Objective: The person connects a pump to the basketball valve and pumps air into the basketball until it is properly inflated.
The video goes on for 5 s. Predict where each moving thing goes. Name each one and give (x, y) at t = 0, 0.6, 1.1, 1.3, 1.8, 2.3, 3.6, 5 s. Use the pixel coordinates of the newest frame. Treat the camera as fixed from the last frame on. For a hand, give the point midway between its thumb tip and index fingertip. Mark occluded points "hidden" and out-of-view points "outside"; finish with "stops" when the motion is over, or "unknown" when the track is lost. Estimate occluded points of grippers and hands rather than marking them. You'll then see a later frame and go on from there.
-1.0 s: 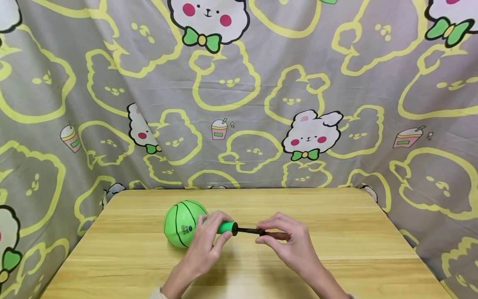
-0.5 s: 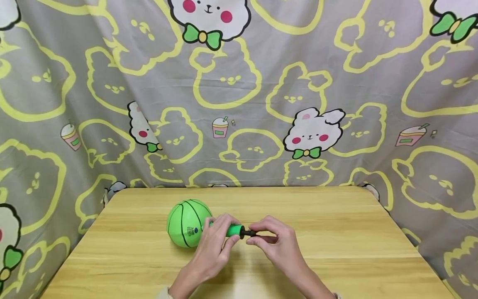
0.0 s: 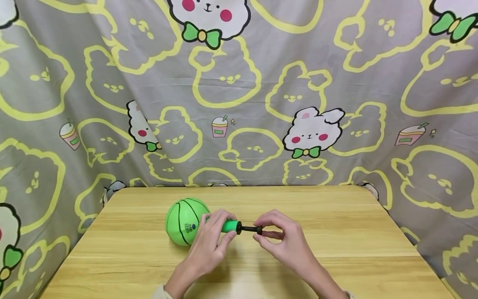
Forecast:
green hand pump with black plunger: (236, 227) (229, 221) (229, 221) (229, 222) (235, 227) (239, 230) (228, 220) (238, 231)
left hand: (238, 228) (230, 223) (230, 222) (230, 223) (236, 229) (240, 231) (228, 222) (240, 232)
right hand: (254, 234) (275, 228) (275, 228) (270, 229) (256, 233) (248, 236) (273, 226) (246, 237)

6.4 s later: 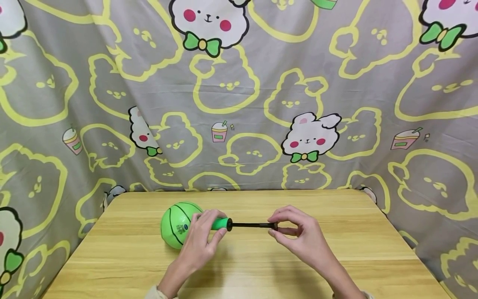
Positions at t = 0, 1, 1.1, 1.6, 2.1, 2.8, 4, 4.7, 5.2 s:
green hand pump with black plunger: (226, 224) (230, 227) (230, 227) (235, 232) (238, 234) (228, 226) (230, 227) (236, 232) (240, 235)
left hand: (226, 226) (231, 229) (231, 230) (238, 234) (240, 236) (228, 227) (231, 230) (238, 233) (242, 237)
right hand: (270, 230) (263, 234) (262, 235) (249, 240) (245, 241) (264, 234) (267, 234) (253, 239) (246, 241)

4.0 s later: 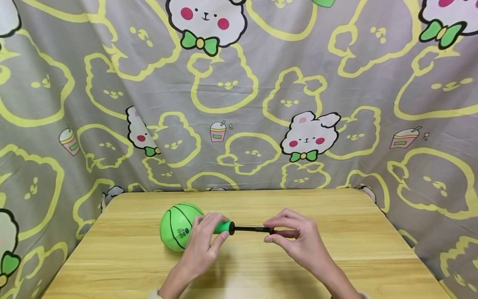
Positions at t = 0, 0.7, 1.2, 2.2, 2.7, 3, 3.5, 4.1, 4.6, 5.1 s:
green hand pump with black plunger: (229, 228) (234, 233) (239, 236) (225, 225) (225, 225) (226, 226) (228, 227) (234, 232) (238, 234) (234, 232)
left hand: (230, 230) (237, 234) (241, 238) (227, 227) (226, 227) (227, 228) (230, 229) (236, 234) (241, 237) (236, 234)
right hand: (266, 235) (252, 239) (245, 242) (266, 233) (270, 233) (271, 232) (265, 235) (252, 239) (246, 242) (251, 239)

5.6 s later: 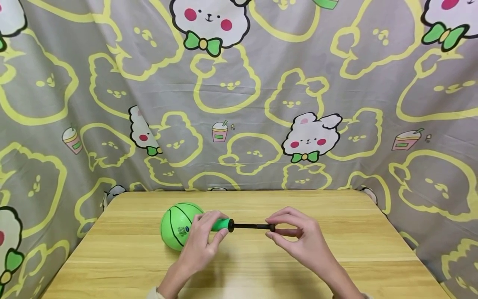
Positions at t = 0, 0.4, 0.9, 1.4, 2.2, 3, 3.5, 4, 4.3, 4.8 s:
green hand pump with black plunger: (229, 225) (227, 224) (227, 224) (229, 226) (239, 235) (235, 230) (227, 224) (228, 224) (228, 225) (231, 228)
left hand: (229, 227) (228, 227) (229, 227) (231, 229) (241, 237) (236, 232) (228, 227) (229, 227) (229, 228) (232, 230)
right hand: (268, 232) (272, 230) (272, 230) (267, 233) (248, 240) (257, 238) (270, 232) (273, 231) (273, 231) (266, 234)

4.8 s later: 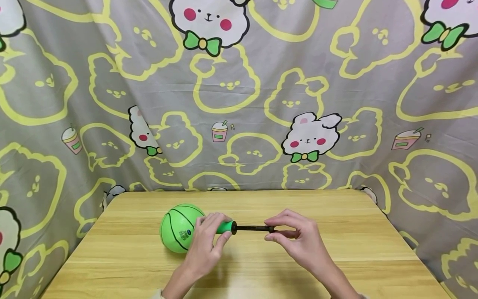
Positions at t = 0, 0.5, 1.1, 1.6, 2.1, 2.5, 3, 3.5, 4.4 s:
green hand pump with black plunger: (231, 228) (236, 232) (240, 234) (233, 228) (229, 224) (230, 225) (229, 226) (234, 229) (238, 234)
left hand: (232, 230) (238, 234) (242, 237) (234, 230) (229, 227) (230, 227) (231, 229) (236, 233) (241, 235)
right hand: (266, 234) (253, 237) (249, 240) (262, 235) (275, 231) (277, 231) (273, 232) (259, 236) (249, 239)

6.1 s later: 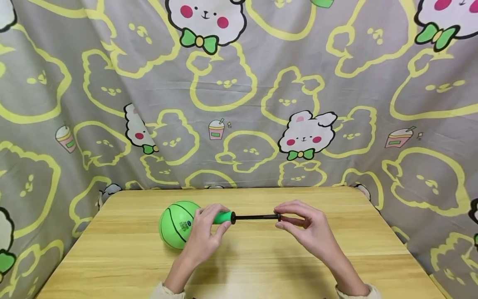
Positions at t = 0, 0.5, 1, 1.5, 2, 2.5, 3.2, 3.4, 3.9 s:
green hand pump with black plunger: (230, 218) (229, 220) (235, 224) (240, 226) (238, 225) (233, 224) stops
left hand: (231, 220) (230, 222) (238, 227) (242, 230) (240, 227) (235, 225) (236, 227) stops
right hand: (278, 220) (269, 224) (256, 229) (250, 232) (265, 232) (279, 231) (281, 230) (276, 232) (262, 232)

